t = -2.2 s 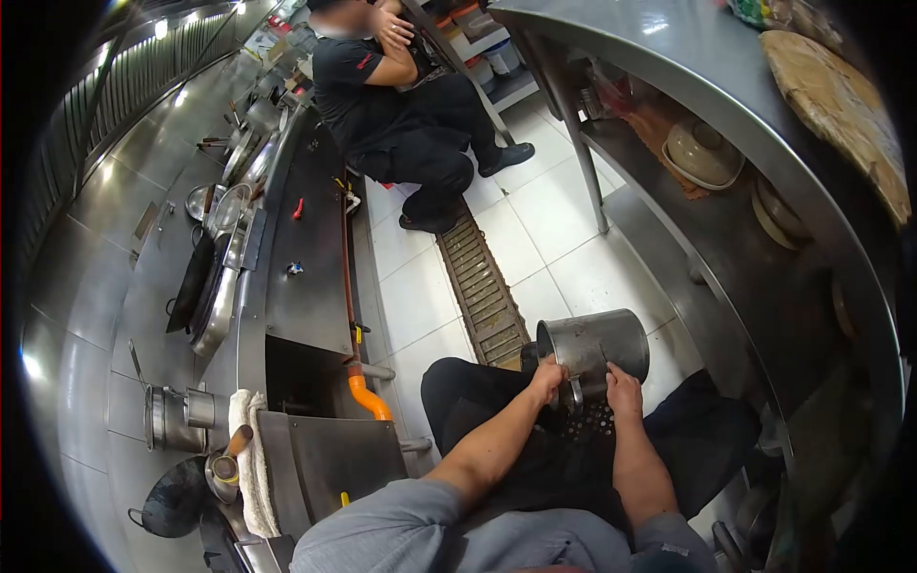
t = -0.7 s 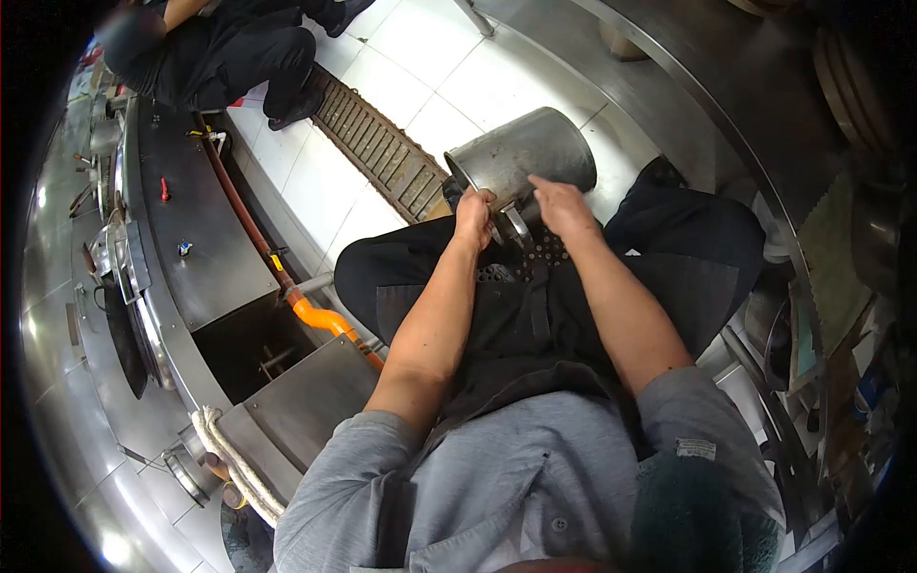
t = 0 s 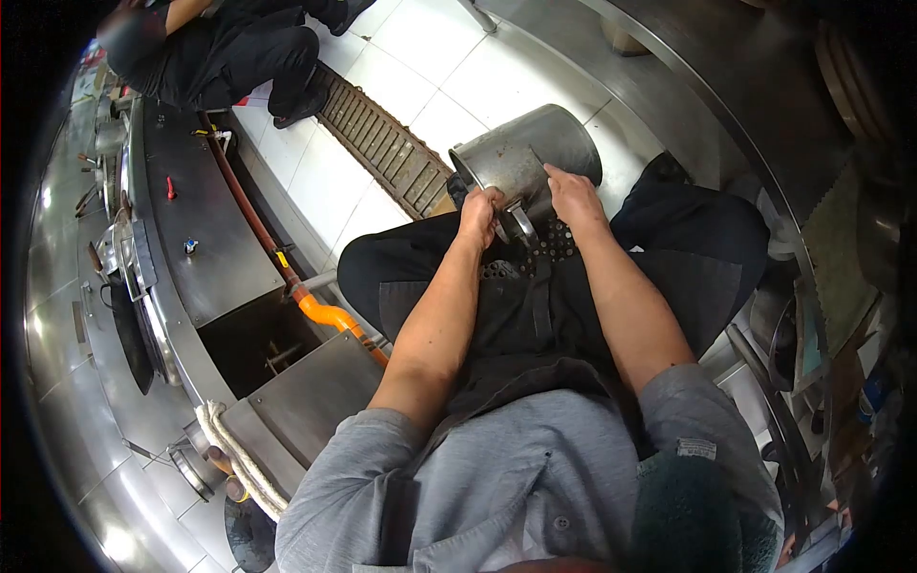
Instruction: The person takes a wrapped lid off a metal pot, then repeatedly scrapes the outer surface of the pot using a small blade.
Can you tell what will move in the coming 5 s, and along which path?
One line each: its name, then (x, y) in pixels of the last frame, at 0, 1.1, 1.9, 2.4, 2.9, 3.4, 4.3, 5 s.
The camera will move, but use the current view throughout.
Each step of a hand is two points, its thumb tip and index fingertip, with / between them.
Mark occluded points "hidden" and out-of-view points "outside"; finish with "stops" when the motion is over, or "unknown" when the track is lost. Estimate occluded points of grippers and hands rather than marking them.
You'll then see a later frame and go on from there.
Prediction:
small scraping blade: (540, 160) (518, 170) (523, 175) (530, 176) stops
left hand: (497, 193)/(498, 190) (498, 194)/(496, 177) (493, 197)/(490, 186) (471, 187)/(470, 181) (477, 190)/(474, 181) (482, 194)/(476, 181) (479, 183)/(487, 192) (485, 188)/(490, 194)
right hand: (552, 179)/(547, 166) (531, 190)/(528, 176) (539, 197)/(534, 182) (545, 196)/(538, 180) stops

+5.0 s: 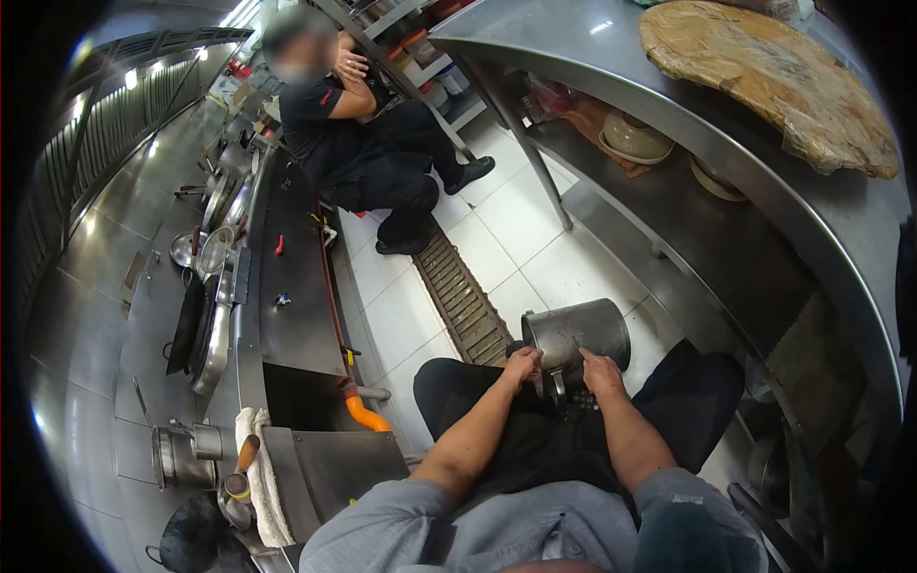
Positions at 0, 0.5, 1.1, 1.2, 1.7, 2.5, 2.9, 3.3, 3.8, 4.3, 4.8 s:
metal stock pot: (576, 341) (576, 339) (566, 299) (568, 299) (576, 313) stops
small scraping blade: (579, 344) (580, 343) (606, 334) (612, 336) (624, 324) (607, 312) (616, 309) (633, 314) (630, 317) (623, 326) (624, 323)
left hand: (541, 349)/(542, 355) (545, 358)/(541, 362) (568, 307)/(563, 304) (575, 316)/(572, 311) (569, 354)/(574, 342) (557, 455)/(557, 451) (552, 453)/(552, 450) (545, 455)/(551, 448) (535, 450)/(535, 452) (528, 429)/(537, 429) (539, 420)/(549, 415)

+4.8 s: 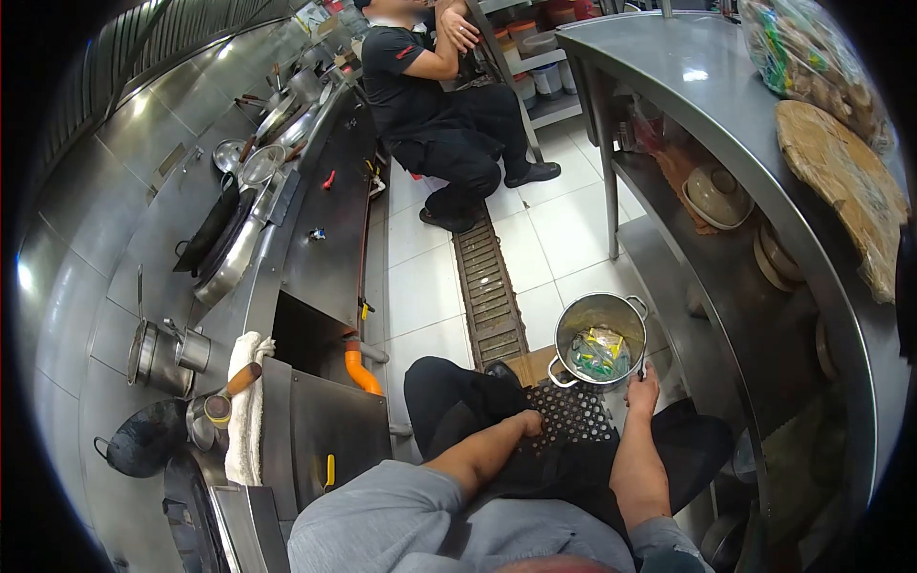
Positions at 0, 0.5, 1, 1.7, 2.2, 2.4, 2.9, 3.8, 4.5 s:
metal stock pot: (600, 340) (600, 340) (600, 340) (600, 340) (600, 340) (600, 340) (600, 340) (599, 340) (578, 356)
small scraping blade: (643, 365) (642, 367) (646, 367) (645, 373) (646, 368) (646, 367) (645, 369) (665, 377) (677, 372)
left hand: (534, 431)/(543, 429) (523, 441)/(528, 440) (534, 447)/(539, 441) (530, 441)/(526, 433) (537, 452)/(538, 445) (522, 463)/(532, 461) (539, 444)/(544, 431) (616, 392)/(607, 383) (616, 383)/(612, 376)
right hand: (633, 378)/(645, 367) (631, 377)/(644, 365) (637, 374)/(651, 361) (634, 375)/(646, 362) (637, 374)/(650, 361) (637, 374)/(650, 361) (636, 375)/(649, 363) (658, 386)/(674, 372) (669, 384)/(680, 375)

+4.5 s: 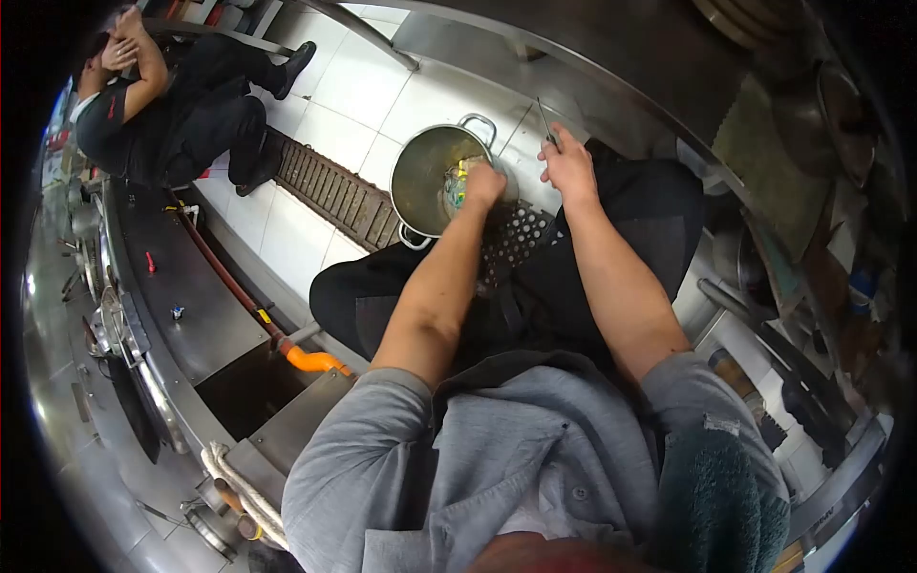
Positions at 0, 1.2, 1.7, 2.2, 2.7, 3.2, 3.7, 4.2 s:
metal stock pot: (443, 182) (470, 196) stops
small scraping blade: (547, 126) (450, 205) (451, 202) (477, 184) (457, 201) (476, 184) (454, 201) (474, 178)
left hand: (498, 179)/(490, 174) (445, 214)/(437, 200) stops
right hand: (547, 144)/(555, 126) (472, 219)/(464, 208) (473, 216)/(462, 206) (486, 197)/(479, 185) (473, 216)/(465, 203) (485, 200)/(481, 187) (472, 214)/(464, 202) (486, 192)/(479, 180)

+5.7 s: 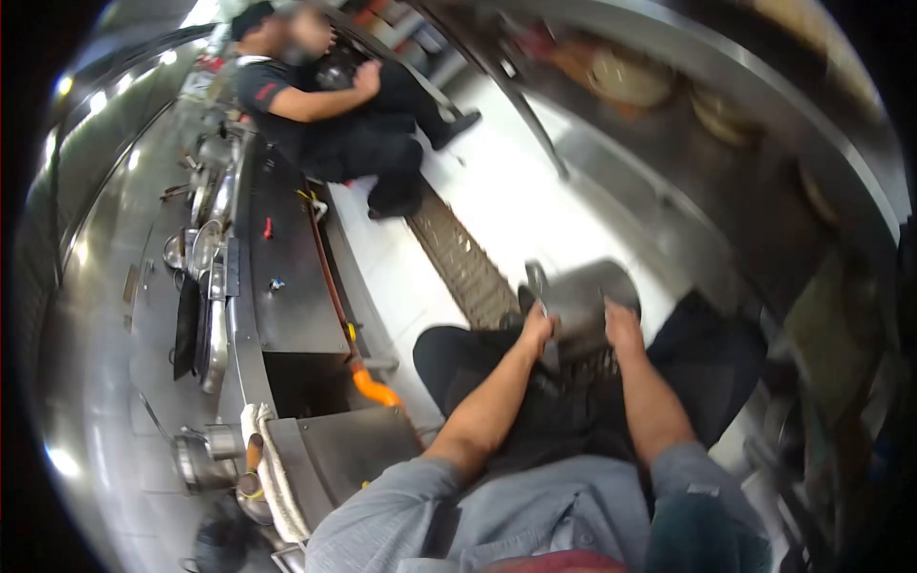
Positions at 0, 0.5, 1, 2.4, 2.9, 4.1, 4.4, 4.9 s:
small scraping blade: (603, 297) (580, 309) (567, 323) (577, 311) (567, 312) (578, 309) (587, 301) (578, 309)
left hand: (556, 317)/(553, 297) (559, 321)/(556, 312) (557, 323)/(559, 318) (555, 318)/(551, 321) (554, 315)/(552, 314) (557, 307)/(552, 310) stops
right hand: (608, 309)/(605, 298) (588, 322)/(586, 313) (576, 334)/(570, 322) (584, 326)/(580, 315) (578, 329)/(574, 318) (584, 325)/(582, 312) stops

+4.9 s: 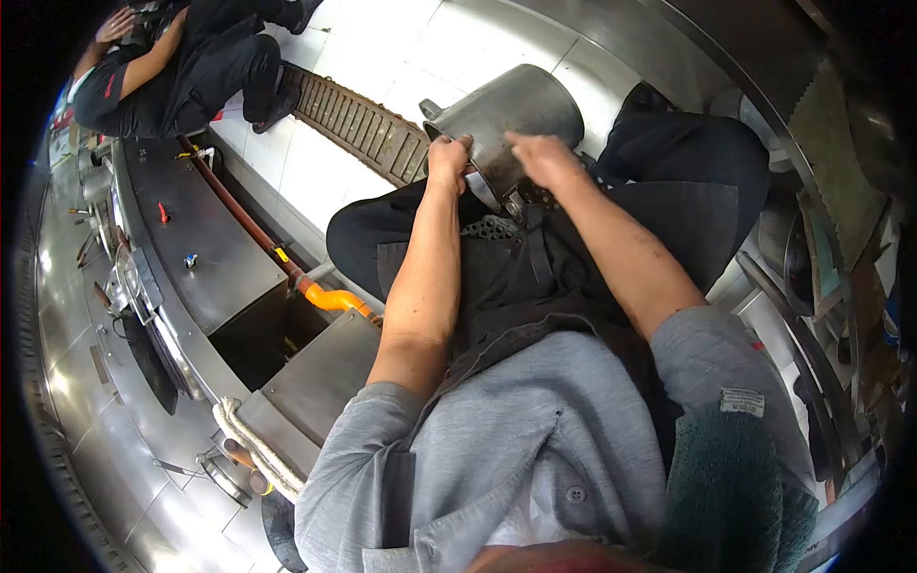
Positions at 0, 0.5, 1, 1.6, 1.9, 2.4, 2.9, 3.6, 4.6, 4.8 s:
small scraping blade: (500, 130) (513, 125) (517, 118) (498, 132) (504, 129) (489, 133) (506, 119) (501, 125) (504, 122) (493, 136)
left hand: (471, 132)/(468, 136) (469, 133)/(464, 138) (470, 136)/(463, 136) (481, 150)/(476, 148) (470, 144)/(467, 147) (468, 143)/(465, 143) (470, 146)/(464, 145) (462, 139)/(460, 141) stops
right hand: (520, 147)/(510, 132) (526, 145)/(518, 130) (535, 137)/(525, 122) (512, 150)/(503, 136) (519, 148)/(508, 132) (507, 151)/(497, 136) (519, 136)/(512, 121) (518, 145)/(510, 130) (518, 146)/(510, 131) (511, 155)/(500, 142)

